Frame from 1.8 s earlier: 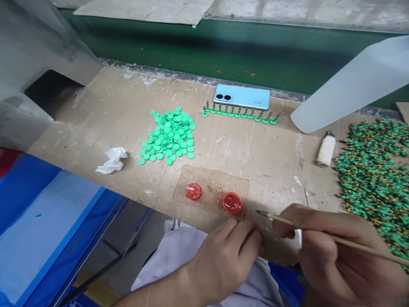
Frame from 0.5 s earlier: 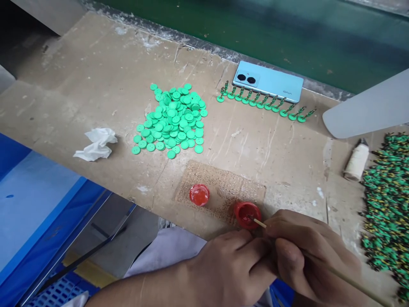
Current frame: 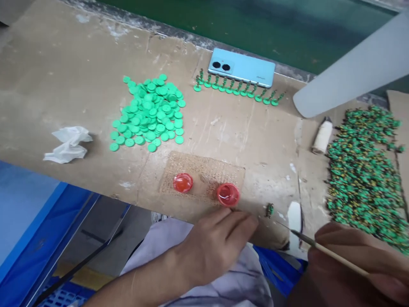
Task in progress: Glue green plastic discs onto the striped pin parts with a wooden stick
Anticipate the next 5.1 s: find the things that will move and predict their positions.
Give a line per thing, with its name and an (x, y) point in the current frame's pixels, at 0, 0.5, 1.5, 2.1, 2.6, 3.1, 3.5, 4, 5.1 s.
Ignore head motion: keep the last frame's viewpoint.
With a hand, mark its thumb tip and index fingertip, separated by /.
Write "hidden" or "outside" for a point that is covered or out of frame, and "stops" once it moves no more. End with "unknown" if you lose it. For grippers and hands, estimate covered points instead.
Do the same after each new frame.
wooden stick glue brush: (314, 259) (344, 293) hidden (298, 242) (302, 258) (330, 288) (326, 283) (313, 285) hidden
left hand: (247, 230)/(256, 224) (256, 230)/(260, 218) (249, 233)/(253, 232) (250, 233)/(256, 233) (252, 233)/(258, 233) (256, 232)/(258, 231) (256, 231)/(257, 232) (255, 231)/(259, 230) (250, 231)/(258, 237)

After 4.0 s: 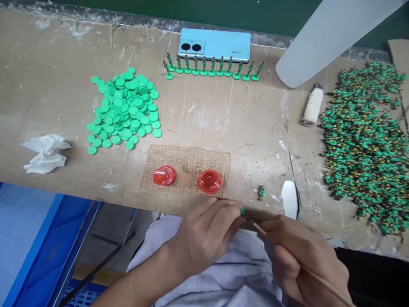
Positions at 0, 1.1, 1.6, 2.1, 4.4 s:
wooden stick glue brush: (300, 264) hidden hidden (309, 227) (316, 269)
left hand: (242, 216)/(245, 215) (238, 217)/(245, 222) (241, 236)/(242, 236) (242, 221)/(247, 215) (244, 216)/(246, 207)

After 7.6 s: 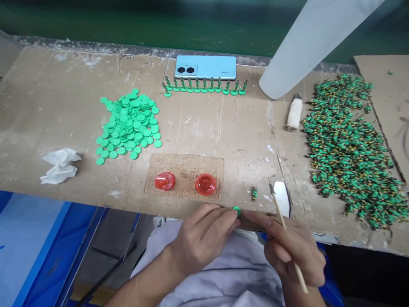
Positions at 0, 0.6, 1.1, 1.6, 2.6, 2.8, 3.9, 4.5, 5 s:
wooden stick glue brush: (288, 236) (270, 222) (272, 225) (293, 221) (342, 212) (322, 203) (336, 236) (330, 223) hidden
green striped pin part: (254, 193) (254, 193) (254, 193) (254, 193) (252, 223) (251, 235) hidden hidden hidden
left hand: (235, 220)/(240, 214) (235, 229)/(244, 219) (235, 243)/(232, 241) (244, 273)/(225, 255) (255, 212)/(267, 214) (249, 237)/(262, 234) (246, 222)/(258, 221) (235, 225)/(252, 220) unknown
right hand: (268, 248)/(257, 218) (254, 230)/(244, 213) (258, 233)/(244, 216) unknown

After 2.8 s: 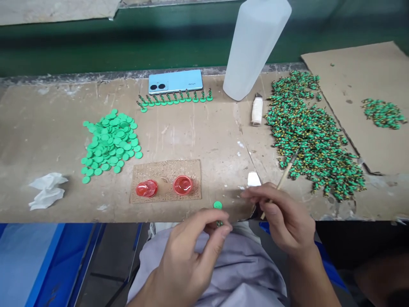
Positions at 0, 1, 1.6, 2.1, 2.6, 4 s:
wooden stick glue brush: (279, 186) (287, 211) (282, 201) hidden hidden (294, 131)
left hand: (221, 227)/(230, 221) (222, 215)/(230, 211) (214, 219)/(224, 211) unknown
right hand: (264, 207)/(249, 194) (279, 257)/(248, 223) (278, 252)/(243, 219) unknown

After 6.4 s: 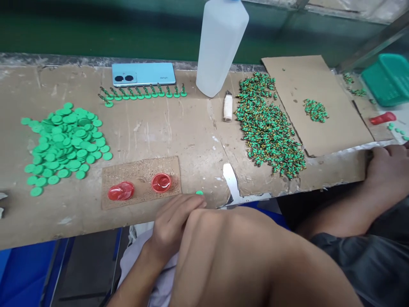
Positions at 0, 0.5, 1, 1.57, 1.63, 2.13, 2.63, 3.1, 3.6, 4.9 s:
wooden stick glue brush: hidden hidden (229, 158) (223, 190) (221, 190) (212, 193) (212, 194) (212, 195) (204, 200) (214, 196)
green striped pin part: hidden hidden hidden hidden hidden (185, 269) hidden hidden hidden (173, 270)
left hand: (196, 207)/(202, 202) (198, 205)/(203, 203) (188, 215)/(197, 210) (240, 290)/(220, 272) (237, 286)/(221, 275) (222, 250)/(234, 272) (232, 267)/(233, 254) (231, 272)/(228, 257) (228, 261)/(221, 249) (229, 273)/(216, 235)

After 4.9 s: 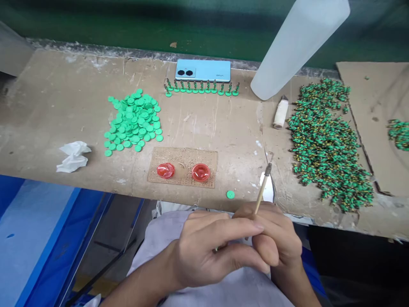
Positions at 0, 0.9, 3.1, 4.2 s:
wooden stick glue brush: (260, 197) (280, 191) hidden (321, 191)
green striped pin part: (215, 249) (216, 230) hidden (224, 220)
left hand: (279, 276)/(263, 235) (258, 236)/(248, 235) (256, 251)/(256, 250) (269, 222)/(255, 218)
right hand: (258, 260)/(239, 238) (253, 228)/(254, 230) unknown

